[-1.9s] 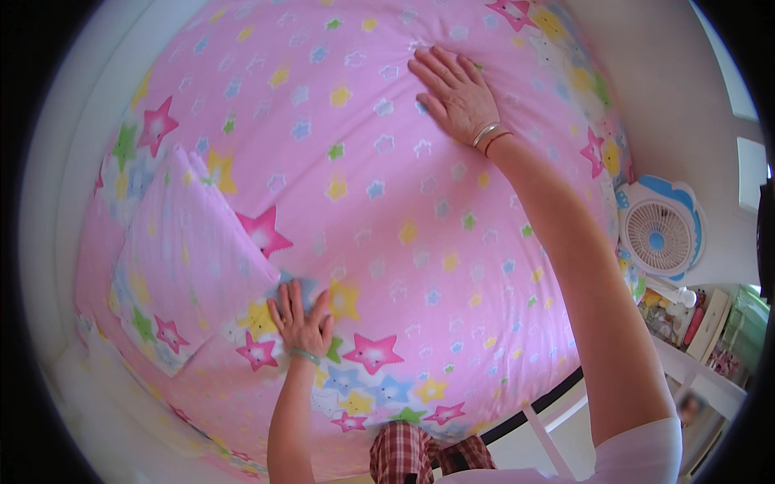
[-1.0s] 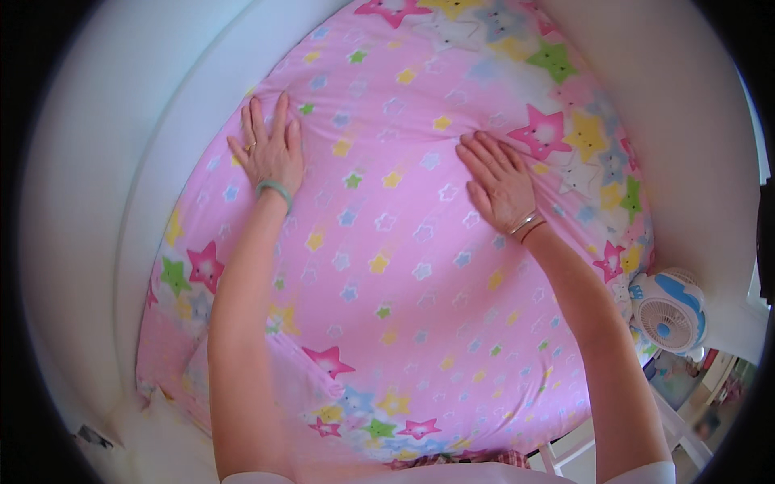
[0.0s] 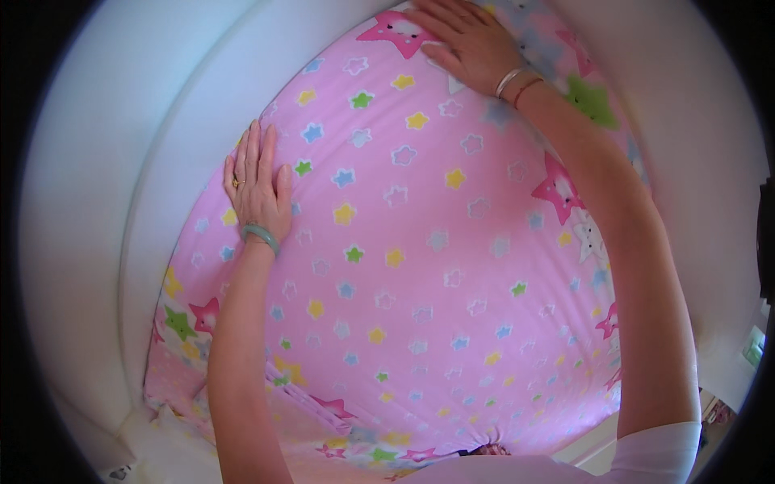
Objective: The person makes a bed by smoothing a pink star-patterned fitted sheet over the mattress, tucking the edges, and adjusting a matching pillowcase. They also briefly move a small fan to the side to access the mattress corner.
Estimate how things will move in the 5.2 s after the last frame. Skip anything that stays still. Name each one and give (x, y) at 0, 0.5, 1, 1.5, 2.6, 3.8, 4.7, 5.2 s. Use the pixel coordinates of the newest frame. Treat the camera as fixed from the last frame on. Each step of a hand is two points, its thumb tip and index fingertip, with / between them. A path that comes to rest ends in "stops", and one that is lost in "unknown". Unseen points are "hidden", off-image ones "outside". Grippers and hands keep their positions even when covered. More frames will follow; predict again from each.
pink star-patterned fitted sheet: (394, 284) (407, 278) (419, 278) (397, 282) (491, 311) (520, 341) (505, 372) (447, 337)
right hand: (428, 47)/(418, 7) outside outside outside (587, 164)/(598, 137) (622, 238)/(626, 224) (551, 354)/(571, 330) (620, 252)/(632, 240)

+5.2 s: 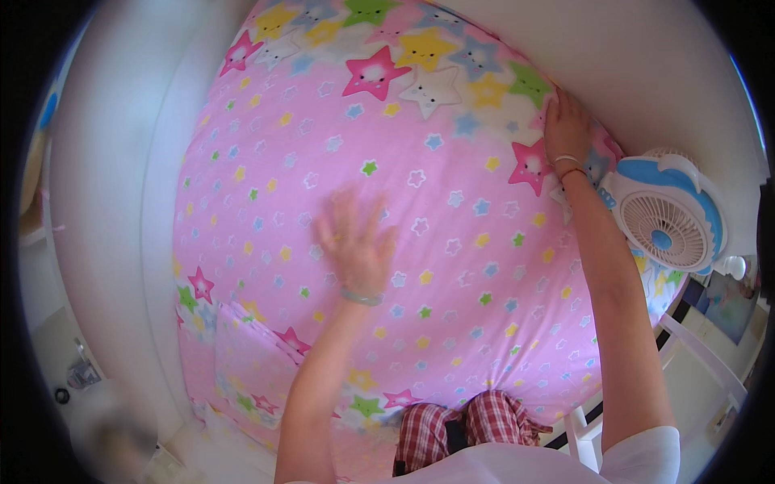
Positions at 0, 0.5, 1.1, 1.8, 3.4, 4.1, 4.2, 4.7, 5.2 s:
pink star-patterned fitted sheet: (400, 260) (361, 269) (326, 239) (332, 251) (390, 310) (395, 329) (405, 333) (434, 328) (436, 330)
small blue and white fan: (666, 215) (666, 215) (666, 215) (666, 215) (666, 215) (666, 215) (666, 215) (666, 215) (656, 196)
left hand: (394, 225)/(386, 193) (329, 195)/(314, 167) (325, 192)/(310, 161) (324, 194)/(312, 164) (305, 171)/(296, 146) (493, 328)/(500, 298) (525, 340)/(532, 312) (527, 329)/(532, 305) (573, 418)/(583, 405)
right hand: (549, 104)/(560, 88) (336, 198)/(312, 174) (290, 15)/outside (252, 75)/(246, 64) (531, 149)/(540, 120) (528, 137)/(541, 109) (526, 134)/(538, 106) (573, 271)/(584, 246) (705, 215)/(716, 198)

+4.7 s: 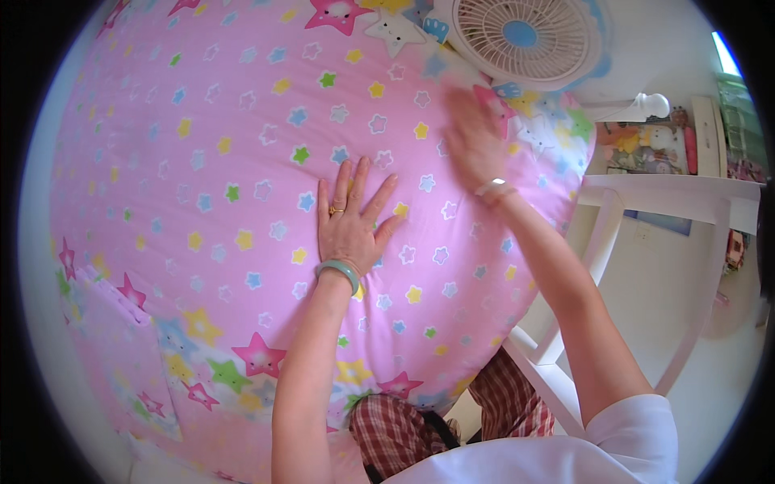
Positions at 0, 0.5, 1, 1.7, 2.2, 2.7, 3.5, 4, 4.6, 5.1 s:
pink star-patterned fitted sheet: (266, 230) (269, 234) (269, 234) (264, 225) (270, 198) (272, 205) (265, 205) stops
small blue and white fan: (523, 30) (514, 25) outside (430, 36) (430, 36) (430, 36) (430, 36) (420, 35) (534, 17) (511, 20)
left hand: (399, 220)/(393, 180) (519, 344)/(526, 325) (422, 210)/(425, 175) (426, 185)/(423, 153) (431, 182)/(440, 145) (431, 181)/(442, 143) (432, 181)/(442, 144) (433, 179)/(442, 144) stops
right hand: (440, 134)/(444, 101) (578, 14)/(593, 15) outside (421, 142)/(415, 122) (507, 70)/(510, 62) (568, 112)/(576, 117) (583, 103)/(588, 112) outside outside outside

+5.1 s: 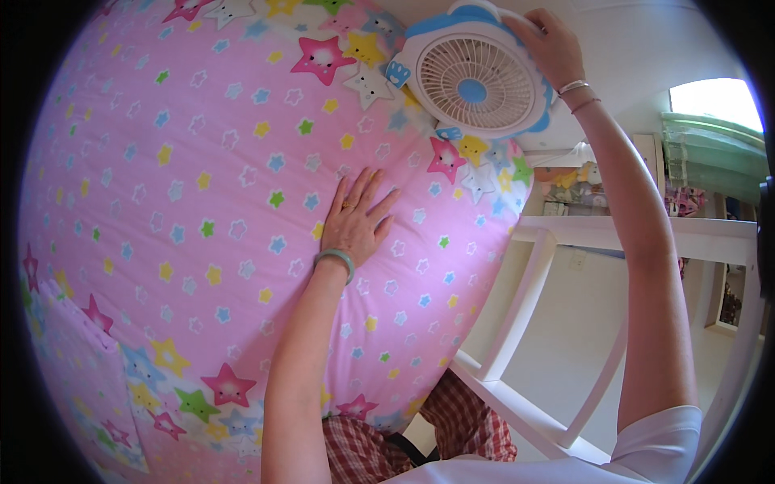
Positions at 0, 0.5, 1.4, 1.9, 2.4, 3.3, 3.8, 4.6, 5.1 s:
pink star-patterned fitted sheet: (230, 242) (249, 242) (241, 263) (253, 253) (205, 259) (232, 259) (265, 273) (225, 327) (216, 346)
left hand: (389, 216)/(398, 189) (415, 269)/(421, 240) (437, 288)/(438, 253) (401, 359)/(404, 332) (400, 382)/(410, 359) (223, 229)/(219, 191) (211, 223)/(210, 188) (424, 420)/(435, 401) (261, 397)/(241, 383)
right hand: (515, 22)/(525, 16) (342, 109)/(366, 70) (405, 184)/(414, 149) (459, 185)/(470, 160) (373, 203)/(373, 169) (332, 32)/(343, 13) (446, 186)/(460, 159) (233, 270)/(215, 228) (486, 216)/(498, 197)

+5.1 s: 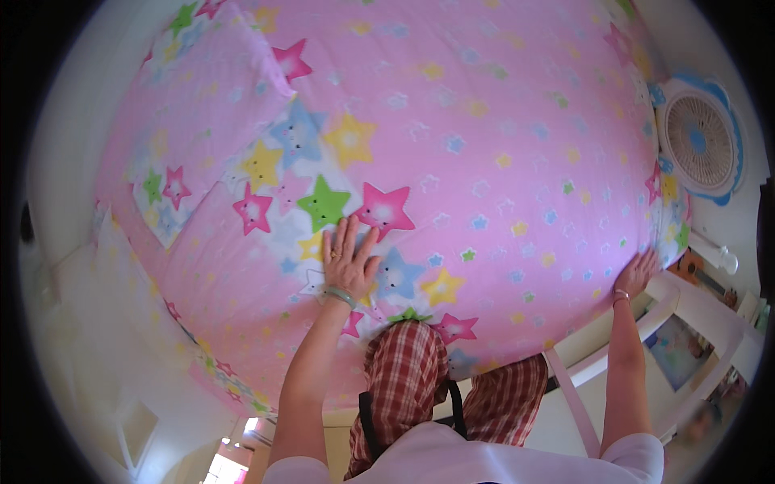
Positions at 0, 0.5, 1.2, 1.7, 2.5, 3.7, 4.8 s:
pink star-patterned fitted sheet: (375, 181) (368, 223) (404, 228) (335, 311) (273, 358) (264, 351) (281, 354)
white pillow with yellow pattern: (115, 315) (115, 315) (115, 315) (115, 315) (115, 315) (191, 343) (174, 333)
left hand: (377, 256)/(374, 228) (370, 252)/(371, 225) (462, 340)/(471, 324) (318, 293)/(298, 278) (267, 362)/(246, 357) (239, 387)/(232, 388) (260, 406)/(249, 400)
right hand: (639, 253)/(654, 245) (629, 214)/(649, 201) (633, 217)/(649, 211) (285, 255)/(254, 233) (278, 323)/(253, 313) (201, 332)/(203, 326) (264, 414)/(255, 408)

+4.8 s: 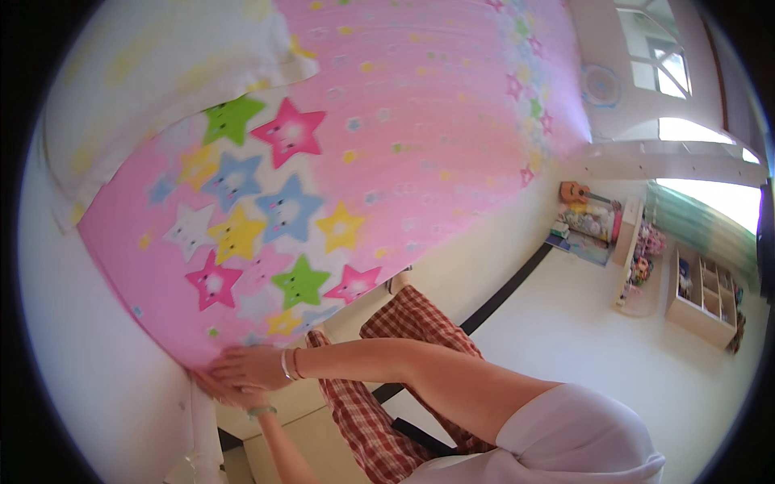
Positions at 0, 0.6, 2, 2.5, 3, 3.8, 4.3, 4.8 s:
pink star-patterned fitted sheet: (363, 157) (334, 185) (348, 133) (334, 135) (372, 127) (344, 122) (320, 142) (309, 157)
left hand: (226, 371)/(198, 366) (211, 358)/(186, 360) (215, 357)/(217, 347) (218, 352)/(227, 336) (221, 368)/(224, 357) (218, 374)/(242, 363) (218, 375)/(239, 365) (215, 385)/(241, 365)
right hand: (241, 389)/(217, 381) (263, 348)/(238, 331) (271, 383)/(267, 378) (250, 357)/(266, 346) (256, 337)/(257, 330) (242, 358)/(247, 358) (245, 362)/(249, 360) (242, 367)/(248, 372)

